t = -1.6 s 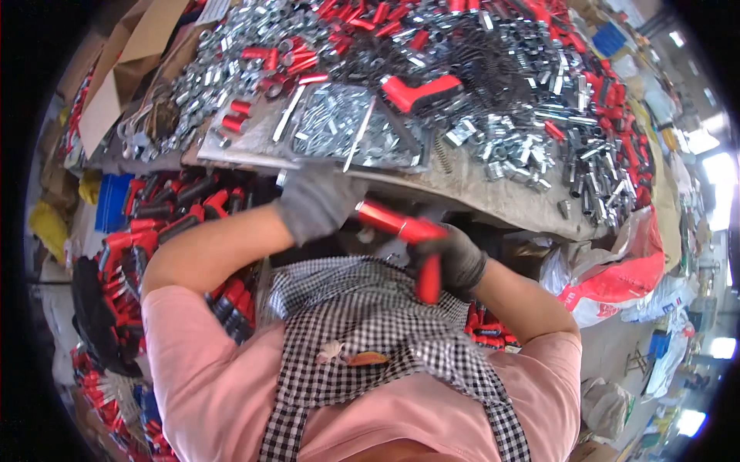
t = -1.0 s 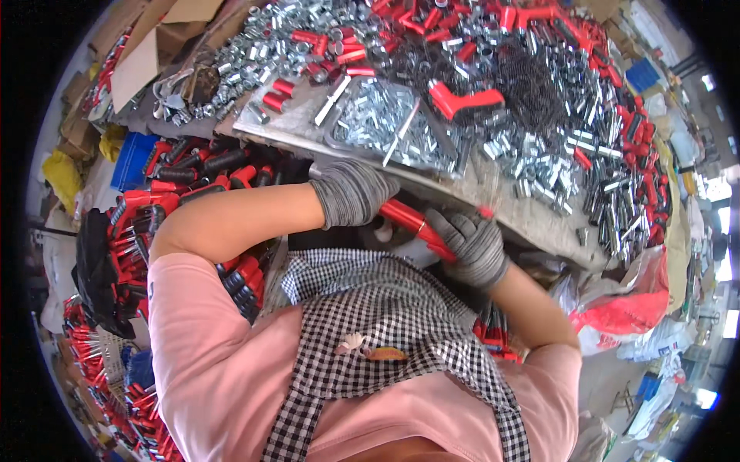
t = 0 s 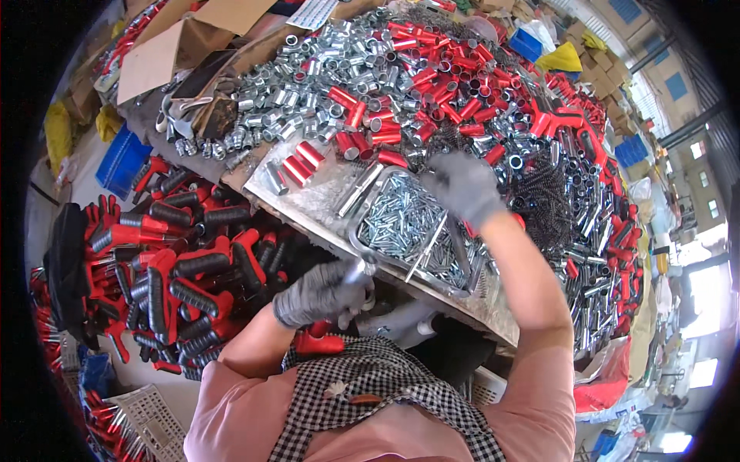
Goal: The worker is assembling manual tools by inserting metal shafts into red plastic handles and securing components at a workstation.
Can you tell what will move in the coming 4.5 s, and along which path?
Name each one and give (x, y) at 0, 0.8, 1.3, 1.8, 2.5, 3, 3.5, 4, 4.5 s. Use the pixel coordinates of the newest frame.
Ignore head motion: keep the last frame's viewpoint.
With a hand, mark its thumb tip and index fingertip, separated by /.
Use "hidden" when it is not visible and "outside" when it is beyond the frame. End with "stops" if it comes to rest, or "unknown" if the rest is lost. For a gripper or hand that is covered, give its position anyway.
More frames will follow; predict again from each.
red pistol-grip tool with metal barrel: (333, 310) (401, 311) (409, 311) (415, 325) (425, 322) (417, 322) (412, 334) stops
left hand: (360, 292)/(370, 286) (404, 328)/(423, 298) (417, 330)/(437, 301) (422, 345)/(421, 317) (424, 347)/(430, 323) (418, 344)/(423, 316) (419, 350)/(418, 329) stops
right hand: (425, 180)/(434, 167) (420, 312)/(410, 297) (429, 315)/(416, 301) (426, 332)/(427, 312) (433, 333)/(444, 311) (503, 284)/(520, 280) (438, 342)/(435, 320) (426, 344)/(441, 319) (456, 344)/(463, 305)

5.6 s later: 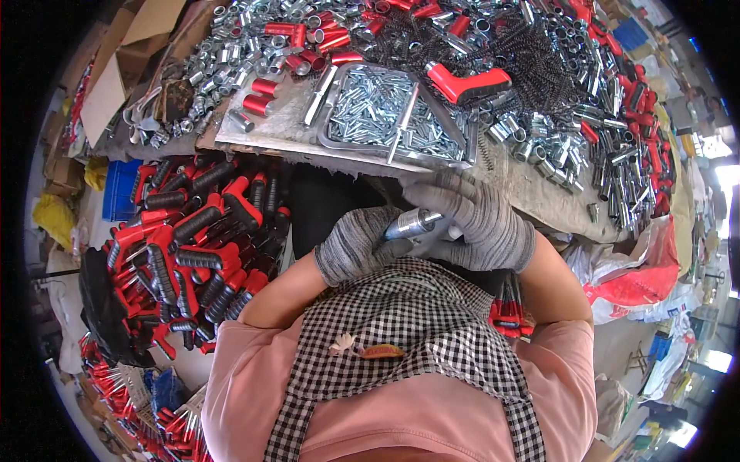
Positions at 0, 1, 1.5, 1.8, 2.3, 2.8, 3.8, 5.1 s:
red pistol-grip tool with metal barrel: (397, 229) (331, 232) (444, 248) (458, 252) (449, 255) (449, 251) (451, 238) (500, 277)
short steel end cap: (415, 222) (259, 164) hidden hidden hidden hidden hidden hidden
left hand: (409, 249)/(413, 221) (282, 178)/(295, 182) (447, 245)/(456, 236) (451, 224)/(463, 228) (444, 210)/(458, 214) (434, 229)/(439, 224) (401, 177)/(409, 185) (460, 249)/(465, 231)
right hand: (420, 247)/(412, 196) (411, 274)/(393, 210) (442, 243)/(437, 241) (451, 247)/(449, 244) (446, 245)/(446, 244) (409, 202)/(413, 186) (475, 271)/(459, 239) (483, 288)/(485, 276)

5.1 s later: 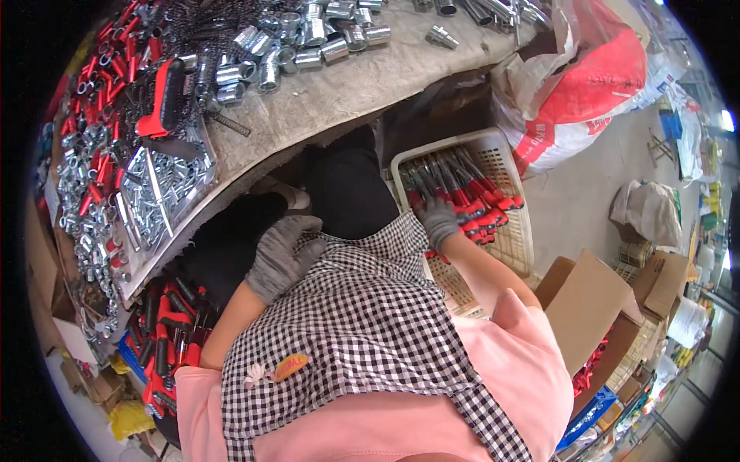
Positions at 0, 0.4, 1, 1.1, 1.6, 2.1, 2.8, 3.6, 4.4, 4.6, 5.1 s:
long stepped steel rod: (158, 191) (158, 191) (158, 191) (158, 191) (192, 216) (136, 241) (159, 304) (203, 193) (221, 196) (204, 233) (212, 313)
short slotted steel tube: hidden hidden hidden hidden hidden hidden hidden hidden (109, 114) (139, 242) (199, 283)
left hand: (323, 249)/(317, 225) (347, 285)/(342, 260) (180, 186)/(152, 186) (184, 183)/(159, 179) (180, 171)/(170, 172) (112, 213)/(111, 189) (149, 286)/(131, 238) (135, 126)/(131, 116) (99, 116)/(101, 111) (133, 253)/(134, 231) (216, 300)/(212, 284)
right hand: (428, 218)/(423, 205) (439, 244)/(441, 240) (367, 194)/(355, 187) (330, 236)/(312, 237) (196, 236)/(185, 211) (178, 207)/(174, 180) (214, 279)/(214, 276) (233, 218)/(233, 188) (256, 210)/(241, 184) (244, 234)/(230, 213) (253, 314)/(218, 256)

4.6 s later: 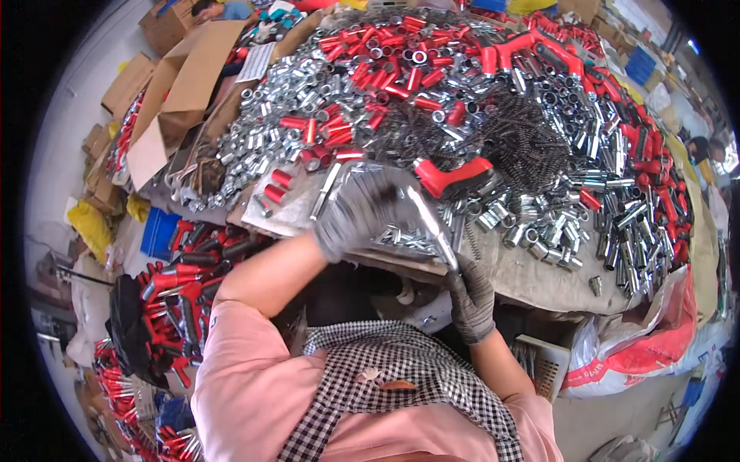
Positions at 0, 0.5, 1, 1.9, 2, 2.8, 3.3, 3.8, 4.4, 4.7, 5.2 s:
long stepped steel rod: (446, 252) (419, 298) (482, 289) (433, 317) (434, 311) (455, 299) (444, 311) (443, 318) (445, 310) (455, 311) (480, 278)
short slotted steel tube: (421, 208) (404, 268) (457, 263) (415, 308) (405, 295) (422, 279) (415, 300) (417, 296) (420, 292) (421, 290) (460, 247)
steel tube with narrow rod end: (326, 191) (326, 191) (326, 191) (326, 191) (326, 191) (350, 231) (393, 289) (410, 299) (411, 293) (385, 270) (323, 195)
left hand: (415, 208)/(417, 196) (415, 292)/(412, 279) (402, 215)/(415, 192) (405, 323)/(413, 300) (392, 317)/(413, 275) (322, 223)/(332, 217) (377, 283)/(386, 274) (400, 272)/(400, 284) (402, 263)/(408, 281) (381, 250)/(383, 255) (324, 210)/(315, 190)
right hand: (453, 275)/(452, 254) (418, 322)/(429, 268) (475, 303)/(482, 279) (417, 331)/(421, 294) (425, 324)/(430, 298) (445, 305)/(445, 291) (428, 324)/(437, 301) (417, 329)/(428, 298) (422, 323)/(431, 293) (445, 321)/(450, 303) (471, 291)/(480, 269)

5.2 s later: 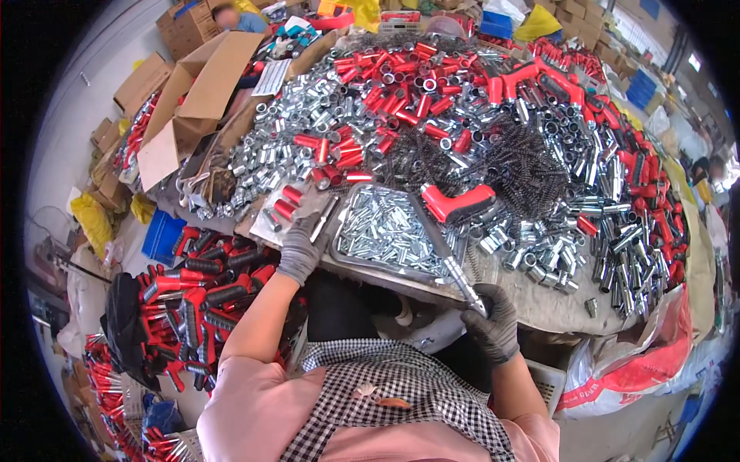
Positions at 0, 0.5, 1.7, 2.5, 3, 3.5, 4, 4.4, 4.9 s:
long stepped steel rod: (474, 301) (494, 284) (475, 294) (459, 333) hidden hidden hidden hidden hidden
short slotted steel tube: (454, 271) (478, 268) (461, 271) (427, 316) hidden hidden hidden hidden hidden
long steel barrel tube: hidden hidden (392, 208) (375, 307) (401, 346) (425, 312) (423, 313) (421, 322) (424, 322)
left hand: (324, 233)/(316, 213) (429, 164)/(429, 145) (396, 201)/(400, 180) (358, 306)/(371, 284) (401, 328)/(394, 333) (418, 220)/(421, 207) (396, 251)/(399, 245) (407, 310)/(406, 306) (408, 325)/(409, 313)
right hand: (465, 313)/(474, 293) (485, 294)/(488, 276) (469, 305)/(474, 294) (448, 341)/(455, 326) (397, 373)/(421, 313) (426, 332)/(436, 313) (426, 333)/(435, 315) (414, 339)/(424, 315) (418, 339)/(432, 309)

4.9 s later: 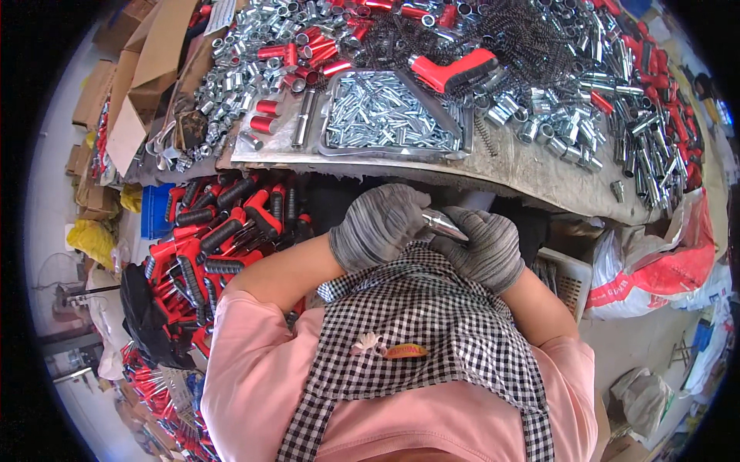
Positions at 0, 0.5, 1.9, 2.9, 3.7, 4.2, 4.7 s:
long steel barrel tube: (441, 224) (425, 245) (423, 242) (419, 216) (429, 206) (404, 221) (411, 255)
red cylindrical sleeve: (267, 107) (267, 107) (267, 107) (284, 112) (359, 165) (365, 168) (406, 205)
left hand: (423, 229)/(422, 216) (414, 262)/(411, 230) (403, 253)/(410, 231) (279, 133)/(280, 91) (328, 141)/(372, 144) (324, 137)/(376, 147) (382, 159)/(427, 193)
right hand: (437, 245)/(449, 208) (440, 258)/(442, 229) (447, 270)/(444, 231) (448, 256)/(438, 229) (454, 250)/(440, 225) (433, 255)/(410, 241) (421, 274)/(407, 252)

